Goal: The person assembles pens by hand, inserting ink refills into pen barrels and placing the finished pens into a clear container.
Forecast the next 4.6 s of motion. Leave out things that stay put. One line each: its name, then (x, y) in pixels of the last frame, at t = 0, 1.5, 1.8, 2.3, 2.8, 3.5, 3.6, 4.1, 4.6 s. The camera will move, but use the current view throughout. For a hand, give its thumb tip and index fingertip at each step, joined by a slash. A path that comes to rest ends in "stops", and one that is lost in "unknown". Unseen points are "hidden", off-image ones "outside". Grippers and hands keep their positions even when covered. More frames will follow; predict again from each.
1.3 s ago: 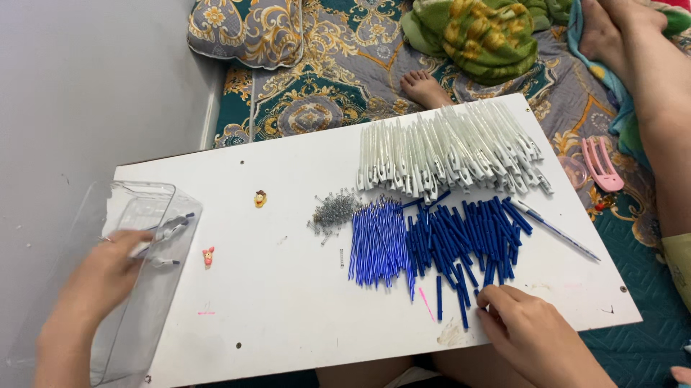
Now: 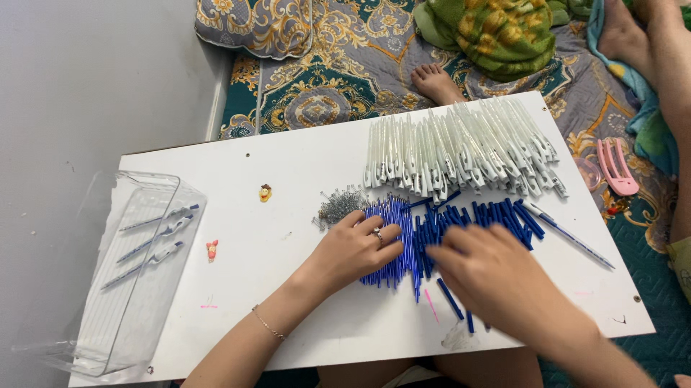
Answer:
thin blue ink refill: hidden (353, 218) (320, 213) (326, 219) (332, 223) (333, 192) (339, 195) (355, 210) (347, 205)
left hand: (389, 238)/(390, 247) (361, 227)/(378, 227) (313, 208)/(331, 204) (318, 214)/(331, 214) (323, 217)/(340, 218) (354, 215)/(348, 199) (358, 219)/(357, 206) (372, 231)/(372, 224) (364, 228)/(365, 219)
right hand: (443, 272)/(430, 256) (379, 234)/(378, 235) (369, 271)/(371, 277) (366, 273)/(370, 280) (368, 271)/(372, 278) (408, 184)/(422, 173) (411, 180)/(422, 174) (415, 167)/(424, 168) (564, 119)/(551, 126)

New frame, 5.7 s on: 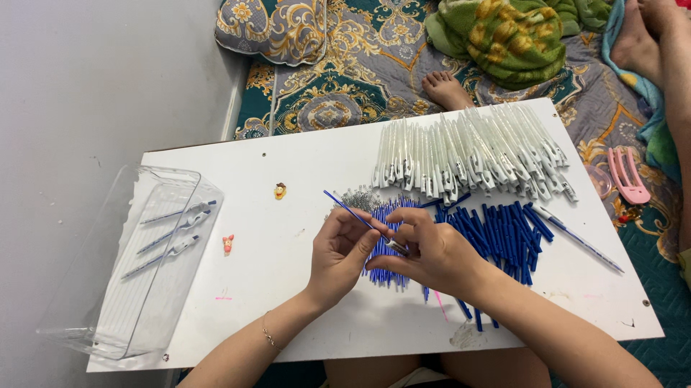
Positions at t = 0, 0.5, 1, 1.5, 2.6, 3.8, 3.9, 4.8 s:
clear pen barrel with white clip: (404, 251) (388, 245) (364, 221) (359, 251) (379, 241) (368, 234) (368, 234) (371, 242)
dark blue pen plunger tube: hidden hidden hidden hidden hidden (422, 230) (420, 233) (408, 236)
left hand: (377, 231)/(371, 219) (379, 239)/(381, 221) (350, 227)/(343, 215) (368, 263)/(374, 245) (386, 242)/(397, 230) (381, 234)/(390, 221) (382, 234)/(391, 221) (387, 242)/(394, 230)
right hand: (379, 259)/(392, 220) (378, 286)/(397, 206) (471, 240)/(483, 237) (461, 227)/(479, 235) (449, 224)/(458, 224) (436, 230)/(432, 227) (431, 234)/(427, 233) (419, 240)/(411, 243)

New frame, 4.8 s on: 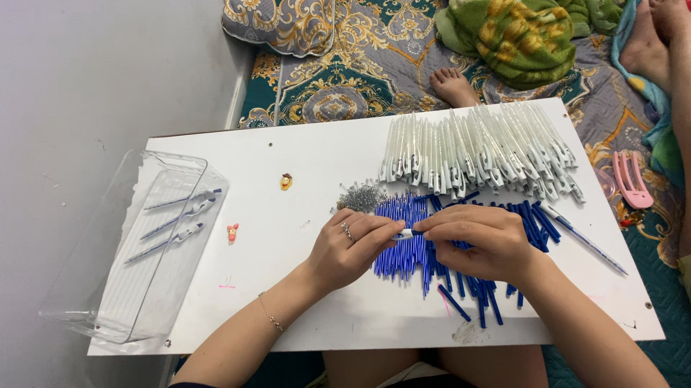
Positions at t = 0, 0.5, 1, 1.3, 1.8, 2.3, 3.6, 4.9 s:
clear pen barrel with white clip: (380, 236) (378, 238) (378, 239) (371, 237) (371, 239) (373, 240) (374, 239) (167, 240)
left hand: (396, 237)/(404, 225) (398, 236)/(404, 228) (398, 239)/(402, 230) (393, 240)/(387, 227) (393, 243)/(385, 237) (394, 245)/(387, 236) (392, 242)/(382, 232) (306, 188)/(323, 178)
right hand: (429, 236)/(422, 239) (427, 245)/(420, 248) (418, 245)/(410, 245) (425, 239)/(417, 223) (417, 237)/(405, 227) (416, 236)/(399, 228) (420, 232)/(400, 214) (416, 233)/(403, 235)

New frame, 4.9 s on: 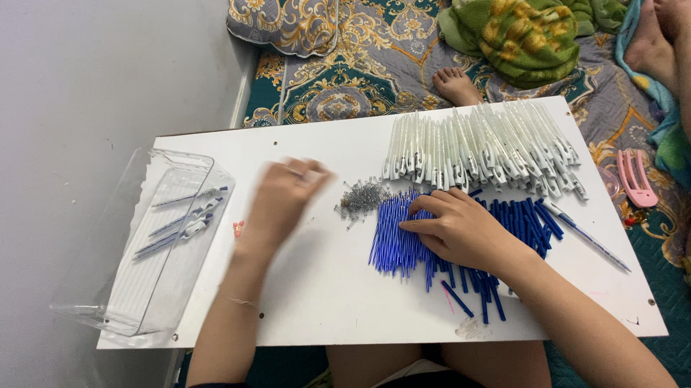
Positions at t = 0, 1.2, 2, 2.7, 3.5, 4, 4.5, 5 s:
thin blue ink refill: hidden (428, 203) (426, 205) (422, 212) (383, 191) (354, 190) (348, 200) (394, 198)
clear pen barrel with white clip: hidden hidden hidden hidden hidden (470, 159) (412, 236) (407, 259)
left hand: (309, 185)/(327, 175) (388, 225)/(385, 211) (392, 229)/(395, 214) (395, 230)/(400, 222) (390, 219)/(390, 212) (379, 211)/(380, 200) (379, 219)/(376, 208) (402, 243)/(410, 226)
right hand: (418, 229)/(405, 231) (417, 212)/(413, 205) (423, 212)/(419, 204) (418, 216)/(415, 210) (442, 199)/(442, 173) (480, 174)/(478, 157) (398, 241)/(397, 221) (400, 247)/(398, 245)

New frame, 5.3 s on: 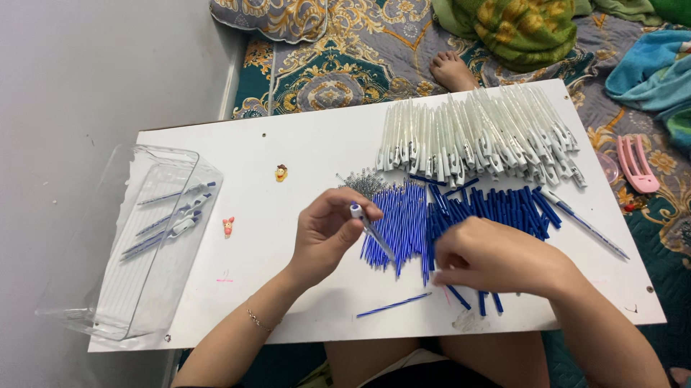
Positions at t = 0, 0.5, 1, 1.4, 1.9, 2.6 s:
clear pen barrel with white clip: (374, 233) (380, 235) (384, 246) (379, 243) (375, 240) (373, 232)
dark blue pen plunger tube: (455, 293) (452, 292) (440, 236) (431, 236) (417, 233) (410, 225)
left hand: (362, 221)/(366, 205) (377, 235)/(374, 215) (407, 255)/(405, 238) (405, 250)/(405, 234) (404, 246)/(404, 228) (394, 234)/(393, 211)
right hand: (440, 274)/(445, 271) (447, 292)/(456, 289) (446, 239)/(440, 230) (431, 237)/(422, 230) (414, 233)/(403, 226) (414, 225)/(408, 220)

